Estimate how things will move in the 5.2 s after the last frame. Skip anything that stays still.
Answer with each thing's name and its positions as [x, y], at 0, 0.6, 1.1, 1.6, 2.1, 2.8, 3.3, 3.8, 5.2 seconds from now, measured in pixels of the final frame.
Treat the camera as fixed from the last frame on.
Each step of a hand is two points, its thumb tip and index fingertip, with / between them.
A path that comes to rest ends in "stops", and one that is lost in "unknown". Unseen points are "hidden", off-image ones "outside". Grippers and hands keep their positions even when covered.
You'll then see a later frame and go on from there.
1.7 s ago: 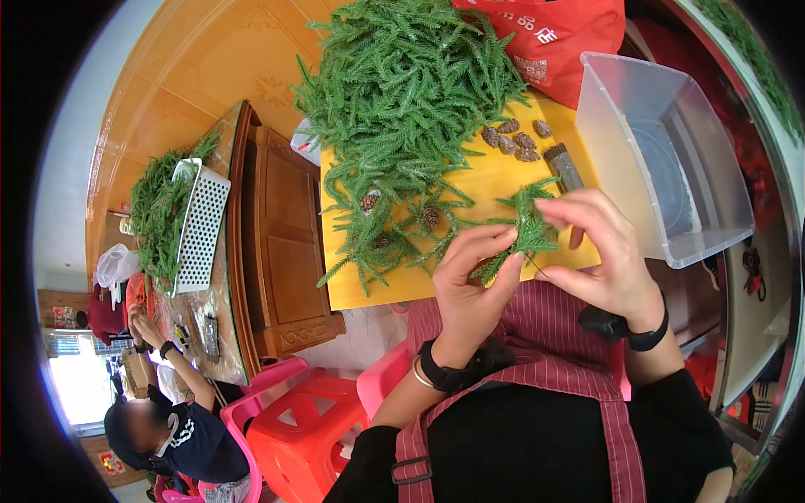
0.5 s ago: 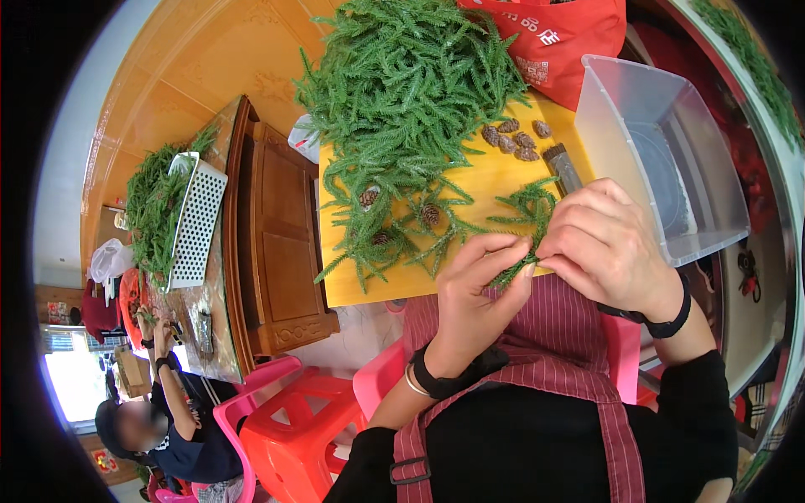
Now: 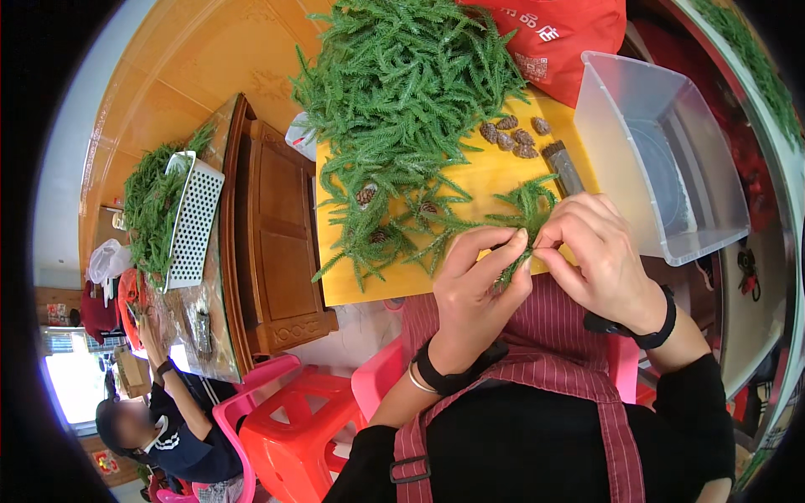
green fir sprig with wired pine cone: [518, 255] [515, 251] [522, 269] [523, 272] [518, 254] [529, 284] [521, 263] [530, 290] [527, 271]
left hand: [515, 261]/[523, 236] [514, 254]/[519, 231] [517, 264]/[522, 247] [522, 266]/[527, 254] [515, 255]/[520, 234] [519, 265]/[528, 262] [515, 260]/[520, 239] [523, 273]/[530, 270] [520, 267]/[529, 250]
right hand: [552, 253]/[557, 244] [545, 255]/[553, 249] [552, 268]/[546, 250] [556, 262]/[562, 254] [549, 253]/[554, 239] [560, 262]/[555, 252] [554, 260]/[552, 237] [569, 268]/[562, 258] [561, 267]/[567, 248]

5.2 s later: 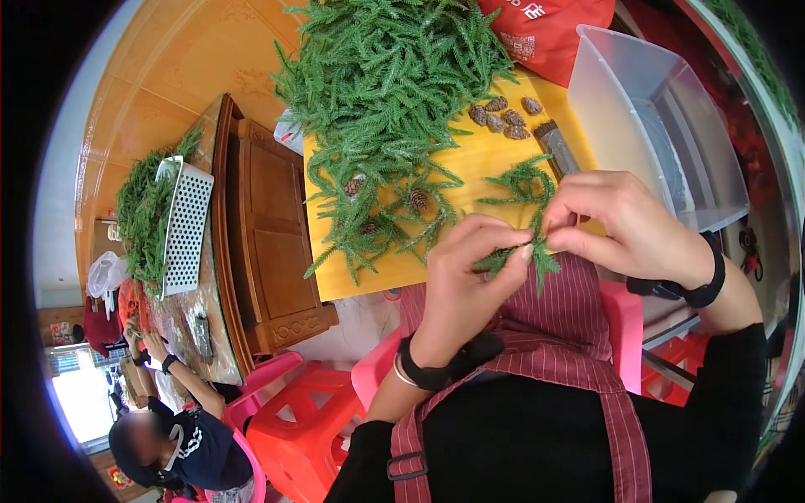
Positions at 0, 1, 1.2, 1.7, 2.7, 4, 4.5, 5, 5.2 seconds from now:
green fir sprig with wired pine cone: [523, 257] [526, 273] [529, 279] [521, 254] [526, 256] [541, 301] [534, 261] [529, 257] [528, 257]
left hand: [516, 252]/[524, 234] [523, 261]/[532, 248] [528, 266]/[538, 257] [514, 250]/[523, 233] [516, 253]/[524, 236] [533, 273]/[541, 271] [522, 251]/[531, 241] [517, 246]/[525, 235] [518, 248]/[525, 236]
right hand: [558, 251]/[565, 230] [563, 260]/[567, 235] [569, 266]/[581, 245] [564, 246]/[572, 228] [569, 255]/[581, 235] [575, 279]/[573, 268] [562, 230]/[560, 223] [559, 232]/[549, 217] [557, 228]/[553, 221]

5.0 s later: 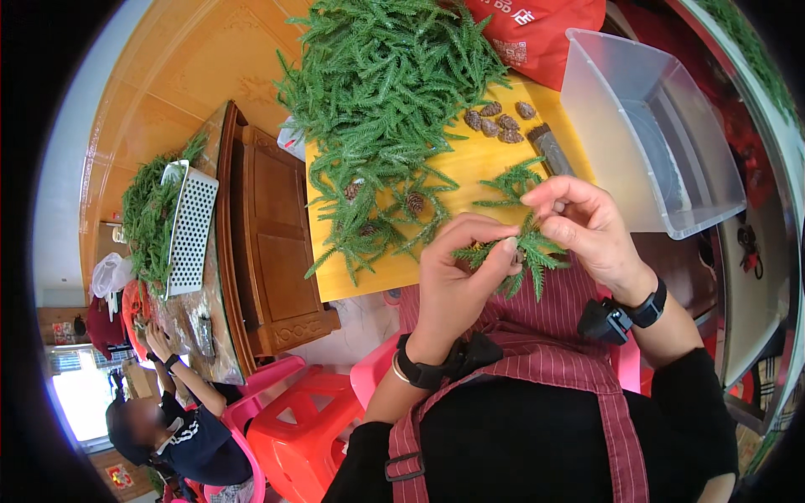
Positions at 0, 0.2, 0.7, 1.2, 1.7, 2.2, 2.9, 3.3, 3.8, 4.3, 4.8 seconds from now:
green fir sprig with wired pine cone: [519, 254] [519, 255] [509, 239] [500, 248] [473, 258] [375, 229] [391, 226] stops
small brown pine cone: [509, 136] [509, 136] [509, 136] [509, 136] [509, 136] [509, 136] [509, 136] [509, 136] [501, 183] [490, 232] [463, 212]
wrapped bundle of wires: [551, 151] [551, 151] [551, 151] [551, 151] [551, 151] [551, 151] [551, 151] [549, 148] [547, 145] [545, 143] [543, 165]
left hand: [506, 243]/[513, 232] [507, 245]/[514, 233] [511, 247]/[504, 222] [500, 247]/[486, 220] [476, 272]/[454, 228] [382, 239]/[354, 203] [442, 229]/[446, 217] [492, 220]/[498, 206] [488, 209]/[493, 194] [487, 207]/[499, 203] [488, 180]/[492, 164]
right hand: [545, 227]/[536, 213] [544, 224]/[540, 218] [538, 207]/[532, 205] [517, 272]/[507, 214] [502, 275]/[484, 229] [512, 248]/[500, 218] [561, 162]/[559, 175] [517, 140]/[519, 126] [511, 153]/[509, 136] [547, 160]/[554, 125] [558, 184]/[546, 144]

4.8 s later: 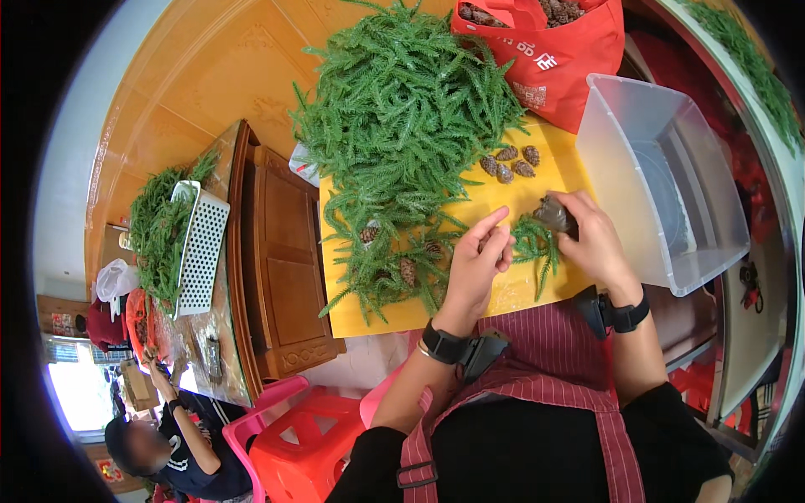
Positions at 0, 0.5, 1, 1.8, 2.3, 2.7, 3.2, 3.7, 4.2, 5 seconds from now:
small brown pine cone: [477, 260] [449, 240] [474, 257] [517, 285] [542, 300] [541, 305] [494, 271] [499, 262] [508, 268] [509, 273]
thin piece of wire: hidden hidden [490, 240] hidden hidden hidden hidden [525, 262] stops
left hand: [504, 230]/[508, 213] [470, 217]/[474, 212] [449, 232]/[464, 225] [536, 296]/[545, 272] [573, 332]/[570, 300] [573, 336]/[566, 309] [511, 287]/[520, 245] [508, 284]/[500, 240] [516, 289]/[513, 245] [503, 289]/[509, 244]
right hand: [570, 233]/[561, 193] [563, 244]/[541, 207] [544, 253]/[530, 228] [569, 197]/[556, 183] [564, 178]/[554, 163] [555, 194]/[546, 176] [586, 208]/[569, 197] [554, 253]/[553, 250] [545, 257]/[545, 251] [541, 266]/[540, 259]

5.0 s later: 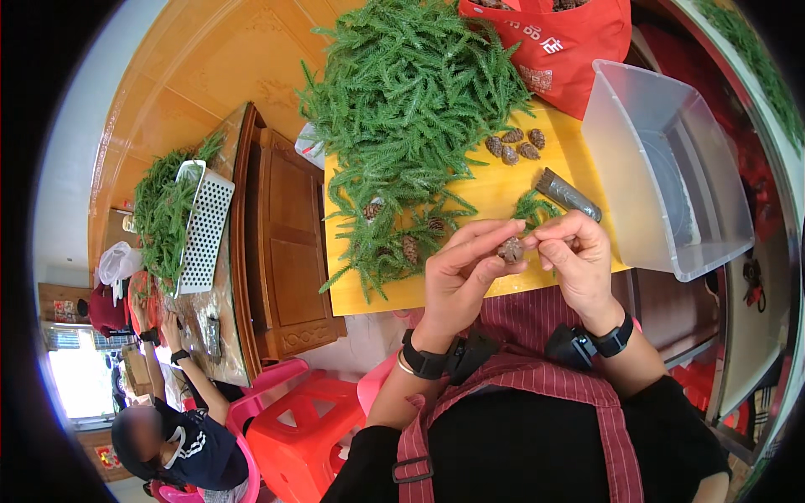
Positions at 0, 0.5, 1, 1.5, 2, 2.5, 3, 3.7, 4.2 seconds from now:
small brown pine cone: [511, 250] [504, 252] [506, 255] [503, 257] [501, 259] [499, 261] [507, 266] [521, 274] [522, 268]
thin piece of wire: [525, 235] [519, 244] [522, 240] [480, 241] [484, 245] [489, 248] [493, 252] [521, 255] [523, 239]
left hand: [504, 262]/[512, 219] [474, 244]/[505, 229] [477, 239]/[513, 235] [509, 252]/[520, 255] [493, 230]/[502, 235] [492, 239]/[504, 247] [513, 255]/[530, 260] [527, 281]/[540, 262] [524, 283]/[520, 243]
right hand: [543, 242]/[542, 236] [530, 250]/[530, 241] [534, 243]/[536, 238] [531, 250]/[534, 244] [588, 184]/[568, 152] [595, 182]/[582, 174] [543, 250]/[531, 249] [548, 261]/[546, 267] [546, 249]/[540, 254]

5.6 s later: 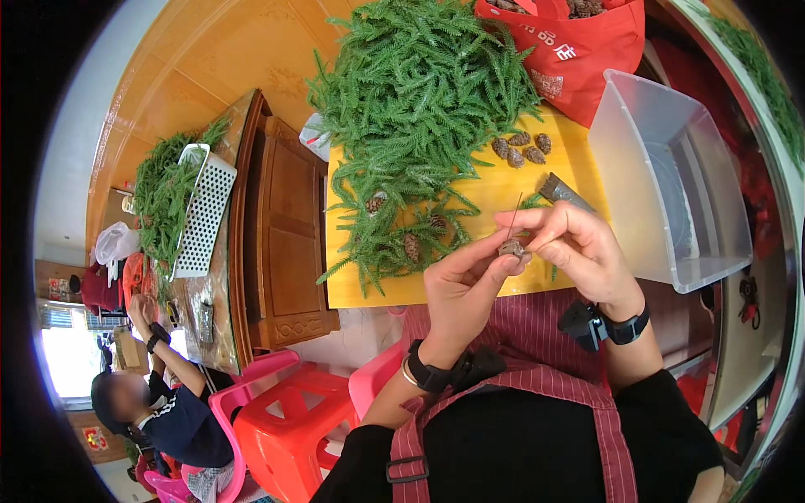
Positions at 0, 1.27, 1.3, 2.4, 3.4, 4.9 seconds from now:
small brown pine cone: [511, 250] [510, 263] [510, 263] [511, 264] [513, 268] [519, 265]
thin piece of wire: [514, 219] [534, 242] [535, 242] [519, 247] [525, 255] [535, 252]
left hand: [510, 262]/[506, 228] [516, 275]/[510, 242] [517, 275]/[511, 243] [522, 277]/[513, 249] [523, 277]/[514, 253] [520, 277]/[513, 256]
right hand: [541, 245]/[539, 247] [543, 251]/[538, 232] [542, 253]/[536, 232] [530, 255]/[539, 248] [533, 263]/[537, 255] [543, 255]/[552, 253]

